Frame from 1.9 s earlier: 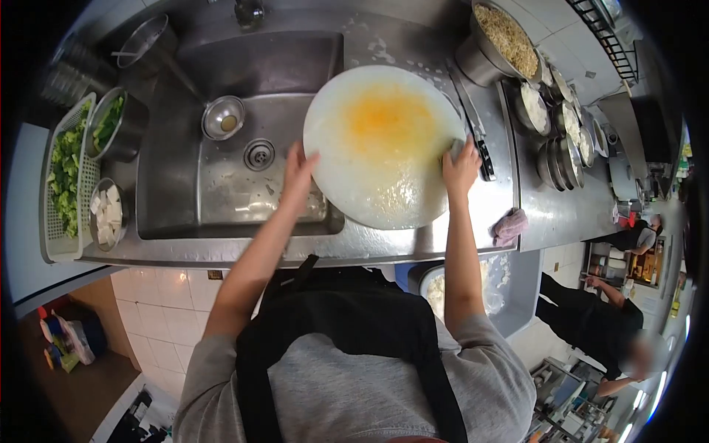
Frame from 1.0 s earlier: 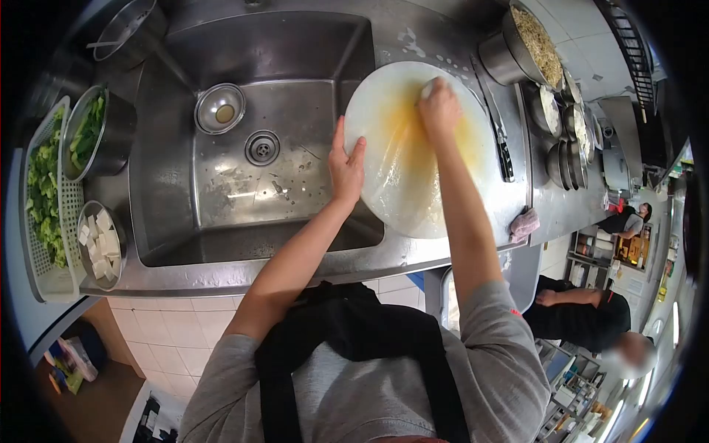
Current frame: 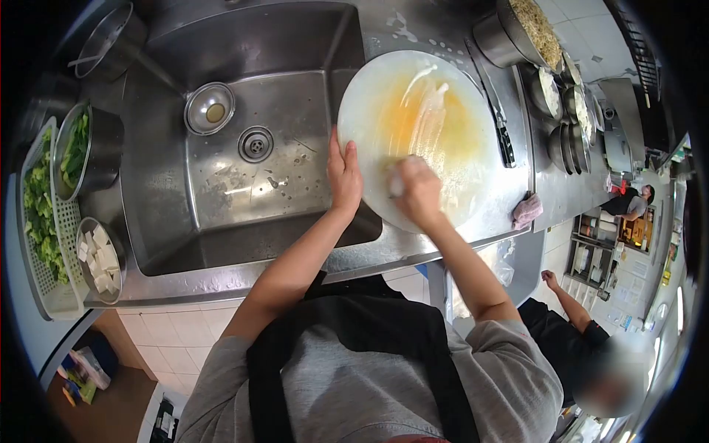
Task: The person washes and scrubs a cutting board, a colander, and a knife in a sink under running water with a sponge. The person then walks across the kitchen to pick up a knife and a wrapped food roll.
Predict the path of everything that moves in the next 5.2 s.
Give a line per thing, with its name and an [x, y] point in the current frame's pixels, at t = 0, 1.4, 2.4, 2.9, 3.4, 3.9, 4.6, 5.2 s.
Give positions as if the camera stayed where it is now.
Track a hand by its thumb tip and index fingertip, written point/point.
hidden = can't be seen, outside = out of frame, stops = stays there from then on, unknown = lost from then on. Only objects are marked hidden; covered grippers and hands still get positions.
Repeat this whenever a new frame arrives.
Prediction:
round white cutting board with orange stain: [419, 142] [419, 141] [416, 142] [413, 139] [421, 129] [414, 127] stops
green scouring sponge: [397, 183] [456, 83] [361, 121] [385, 176] [456, 176] [485, 148] [369, 150] [426, 154]
left hand: [353, 140]/[339, 124] [372, 165]/[362, 150] [365, 143]/[351, 126] [340, 120]/[332, 109] [357, 144]/[334, 114] [355, 155]/[326, 121] [346, 159]/[313, 128] [353, 170]/[315, 131]
right hand: [402, 156]/[406, 148] [443, 85]/[450, 80] [375, 114]/[381, 101] [404, 156]/[404, 146] [451, 165]/[457, 160] [472, 143]/[480, 144] [390, 144]/[388, 133] [426, 145]/[430, 137]

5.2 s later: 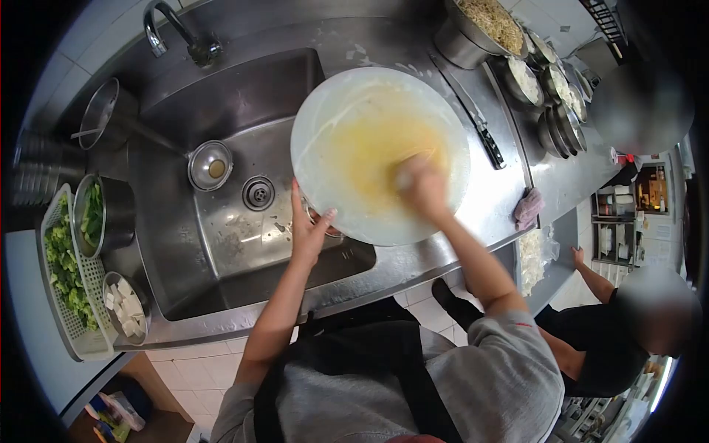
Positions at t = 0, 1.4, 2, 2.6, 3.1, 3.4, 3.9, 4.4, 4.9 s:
round white cutting board with orange stain: [380, 156] [389, 147] [372, 154] [359, 139] [383, 141] [386, 141] [382, 138] [372, 106] [376, 106]
green scouring sponge: [403, 177] [359, 185] [452, 123] [270, 187] [413, 191] [340, 200] [403, 208] [365, 167] [415, 173]
left hand: [334, 207]/[295, 177] [332, 193]/[299, 165] [335, 203]/[309, 180] [268, 171]/[282, 161] [317, 157]/[320, 152] [308, 152]/[326, 155] [305, 139]/[290, 120] [328, 139]/[330, 136] [335, 139]/[330, 132]
right hand: [402, 168]/[404, 160] [379, 183]/[381, 176] [448, 114]/[464, 113] [283, 178]/[270, 169] [415, 192]/[427, 180] [331, 223]/[334, 197] [399, 226]/[397, 208] [357, 186]/[354, 169] [408, 183]/[412, 169]

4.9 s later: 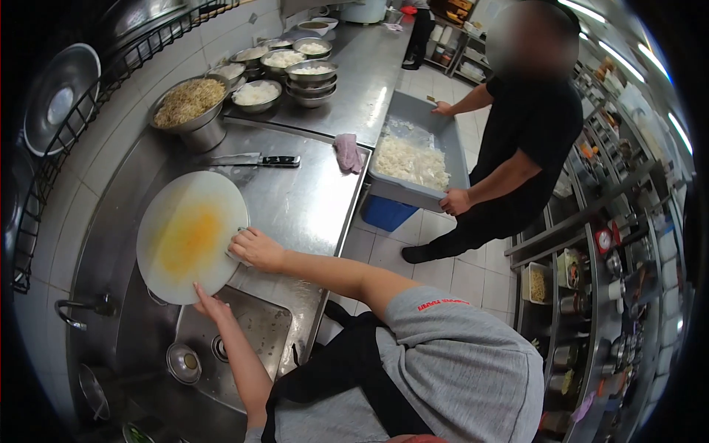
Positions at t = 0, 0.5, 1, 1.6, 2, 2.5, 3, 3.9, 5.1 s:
round white cutting board with orange stain: [193, 237] [195, 243] [195, 246] [195, 246] [196, 246] [195, 245] [195, 246] [196, 248] [208, 261]
green scouring sponge: [237, 246] [241, 251] [242, 254] [242, 252] [243, 251] [243, 251] [243, 251] [244, 253] [248, 221]
left hand: [195, 279]/[193, 277] [198, 285]/[194, 282] [199, 288]/[195, 285] [198, 288]/[196, 285] [197, 288]/[195, 285] [199, 288]/[196, 284] [198, 289]/[196, 286] [200, 291]/[196, 288] [229, 305]/[224, 300]
right hand: [242, 254]/[233, 247] [244, 261]/[238, 253] [246, 264]/[239, 256] [245, 264]/[239, 256] [246, 263]/[239, 256] [244, 264]/[239, 256] [245, 265]/[239, 257] [247, 267]/[240, 259] [247, 216]/[245, 196]

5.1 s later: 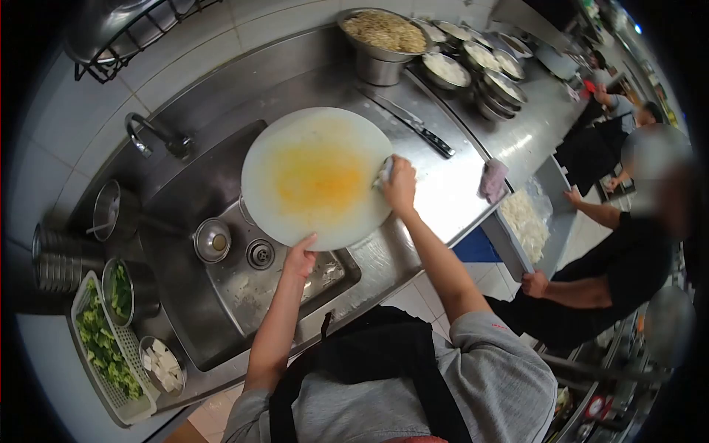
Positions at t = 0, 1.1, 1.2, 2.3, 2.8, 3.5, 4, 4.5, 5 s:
round white cutting board with orange stain: [318, 178] [328, 203] [329, 203] [337, 187] stops
green scouring sponge: [383, 174] [325, 223] [335, 163] [424, 208] [369, 237] [238, 173] [198, 205] [210, 194] [208, 193]
left hand: [311, 230]/[307, 221] [260, 226]/[263, 216] [257, 221]/[261, 213] [245, 215]/[249, 211] [189, 133]/[178, 126] [212, 157]/[208, 148] [183, 200]/[194, 190] [206, 186]/[207, 176] [189, 183]/[198, 174]
right hand: [386, 169]/[396, 150] [322, 204]/[314, 197] [333, 168]/[329, 161] [415, 198]/[418, 188] [393, 212]/[360, 209] [236, 173]/[251, 162] [182, 190]/[185, 182] [185, 186]/[186, 185] [189, 193]/[188, 191]

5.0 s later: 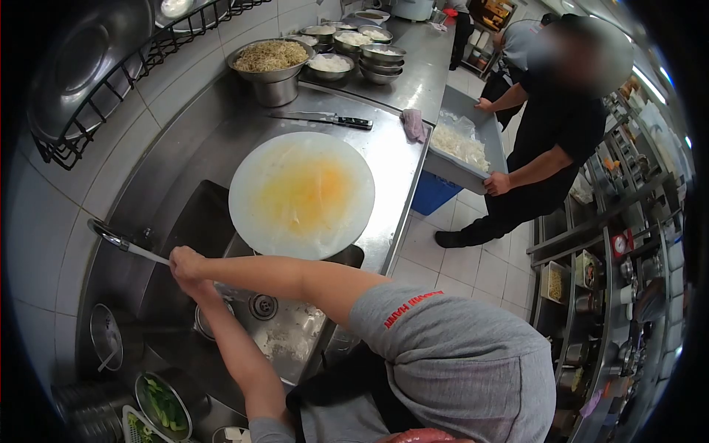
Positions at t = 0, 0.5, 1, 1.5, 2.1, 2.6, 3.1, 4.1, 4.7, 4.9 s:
round white cutting board with orange stain: [301, 196] [301, 196] [301, 196] [301, 196] [301, 196] [301, 196] [301, 196] [242, 261] [236, 318] [238, 286]
green scouring sponge: [190, 269] [189, 267] [187, 266] [193, 268] [96, 279] [106, 335] stops
left hand: [171, 266]/[174, 254] [178, 231]/[186, 225] [165, 274]/[173, 257] [170, 258]/[170, 250] [97, 281]/[85, 281] [169, 234]/[179, 238] [182, 261]/[178, 266] [200, 328]/[204, 308] [202, 390]/[204, 372] [220, 362]/[225, 340]
right hand: [178, 269]/[175, 269] [183, 235]/[181, 219] [173, 265]/[170, 259] [166, 265]/[164, 271] [221, 233]/[219, 234] [188, 249]/[187, 255] [162, 255]/[165, 267] [272, 186]/[270, 179] [238, 240]/[244, 241] [232, 207]/[240, 207]

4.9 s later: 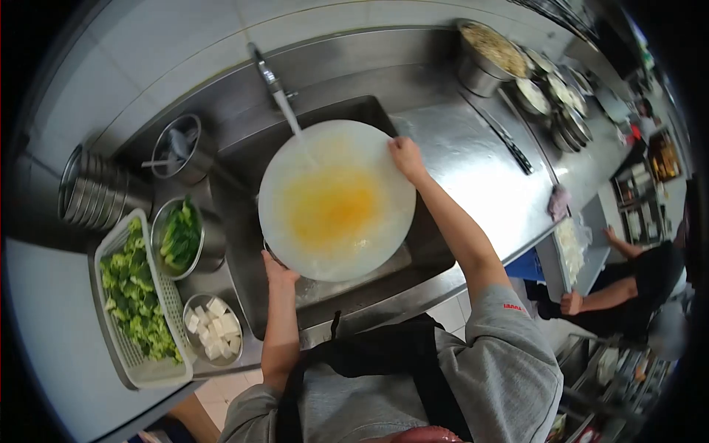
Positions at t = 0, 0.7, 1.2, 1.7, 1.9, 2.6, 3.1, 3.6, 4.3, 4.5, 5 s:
round white cutting board with orange stain: [337, 200] [382, 171] [313, 179] [306, 205] [342, 201] [420, 166] [434, 162] [430, 132] [406, 127] stops
black-handled kitchen knife: [500, 133] [500, 133] [500, 133] [500, 133] [500, 133] [500, 133] [500, 133] [498, 133] [431, 146] [346, 164] [299, 166]
left hand: [262, 244]/[283, 231] [286, 158]/[299, 159] [217, 197]/[227, 186] [217, 214]/[219, 202] [240, 227]/[251, 218] [328, 179]/[345, 178] [337, 170]/[356, 162] [347, 136]/[359, 133] [304, 139]/[307, 133] [297, 123]/[306, 120] [308, 154]/[306, 148]
right hand: [389, 138]/[393, 143] [457, 170]/[453, 172] [392, 156]/[388, 163] [356, 176]/[362, 182] [394, 153]/[403, 155] [474, 129]/[482, 128] [473, 136]/[477, 134] [515, 152]/[517, 149] [478, 164]/[479, 162] [375, 154]/[391, 158] [294, 142]/[294, 138]

